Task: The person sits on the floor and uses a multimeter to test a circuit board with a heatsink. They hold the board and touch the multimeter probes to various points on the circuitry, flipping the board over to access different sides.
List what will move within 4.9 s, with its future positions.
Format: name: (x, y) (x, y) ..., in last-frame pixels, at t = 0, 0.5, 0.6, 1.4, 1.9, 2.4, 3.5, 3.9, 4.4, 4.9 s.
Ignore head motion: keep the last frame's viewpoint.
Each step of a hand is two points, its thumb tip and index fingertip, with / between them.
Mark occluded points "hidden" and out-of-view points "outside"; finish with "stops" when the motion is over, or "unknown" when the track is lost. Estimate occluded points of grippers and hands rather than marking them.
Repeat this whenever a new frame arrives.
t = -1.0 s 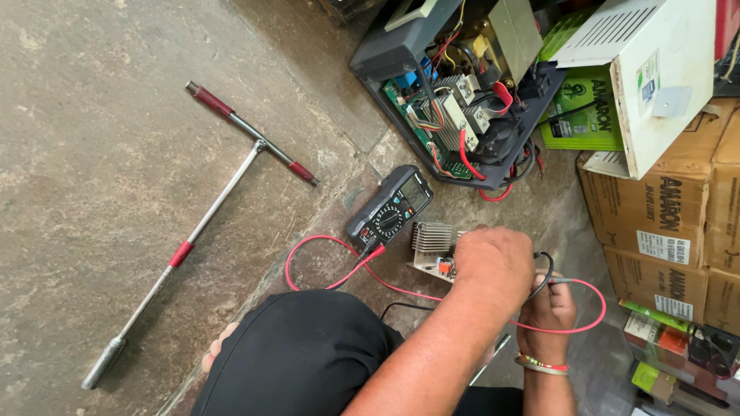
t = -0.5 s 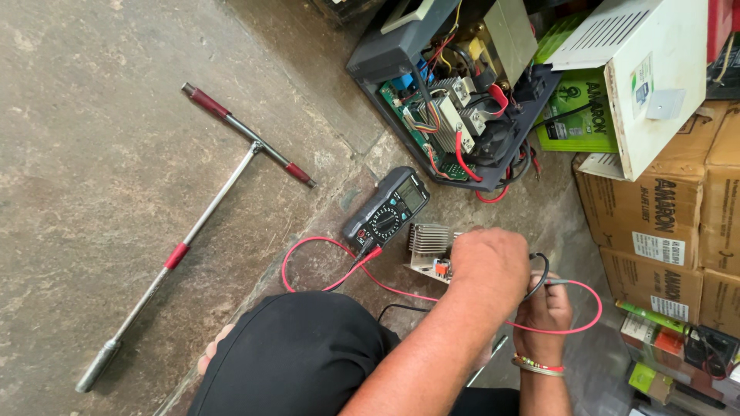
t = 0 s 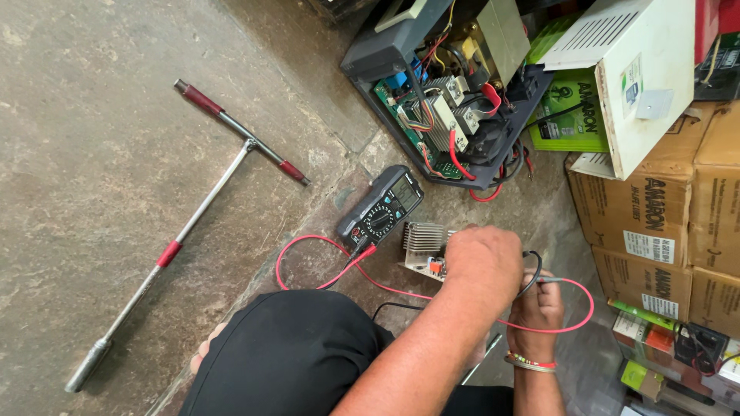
red multimeter probe: (540, 278) (540, 284) (542, 289) (528, 294) (541, 285) (541, 284) (548, 298) (531, 300) (517, 302) (520, 301)
right hand: (529, 279)/(526, 274) (529, 282)/(528, 276) (536, 288)/(537, 282) (517, 294)/(518, 282) (529, 280)/(526, 275) (528, 281)/(526, 276) (532, 288)/(534, 285) (513, 292)/(518, 286) (504, 298)/(510, 286) (507, 299)/(512, 289)

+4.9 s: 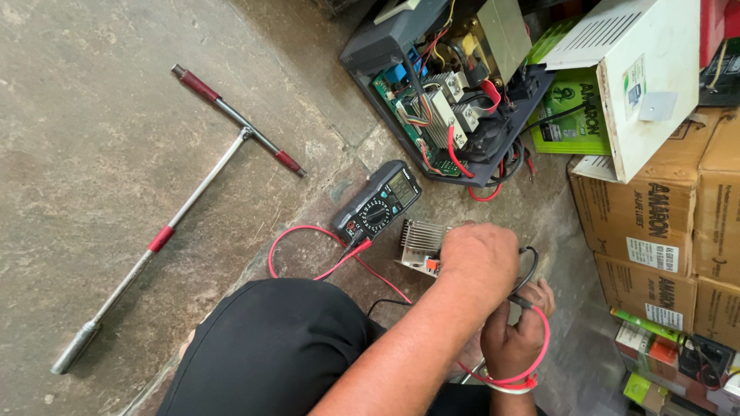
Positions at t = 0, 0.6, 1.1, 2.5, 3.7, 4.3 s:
circuit board with finned heatsink: (427, 246) (427, 246) (427, 246) (427, 246) (462, 275) (496, 270)
red multimeter probe: (519, 300) (524, 297) (521, 299) (515, 294) (575, 321) (623, 338)
black multimeter probe: (521, 250) (521, 250) (521, 250) (515, 245) (473, 258) (480, 313)
left hand: (501, 256)/(499, 255) (500, 258)/(499, 255) (500, 257)/(498, 254) (497, 249)/(492, 252) (509, 270)/(466, 253) (539, 260)/(508, 262)
right hand: (505, 298)/(511, 289) (508, 292)/(513, 282) (506, 296)/(512, 283) (502, 293)/(507, 279) (570, 315)/(570, 305) (609, 346)/(609, 330)

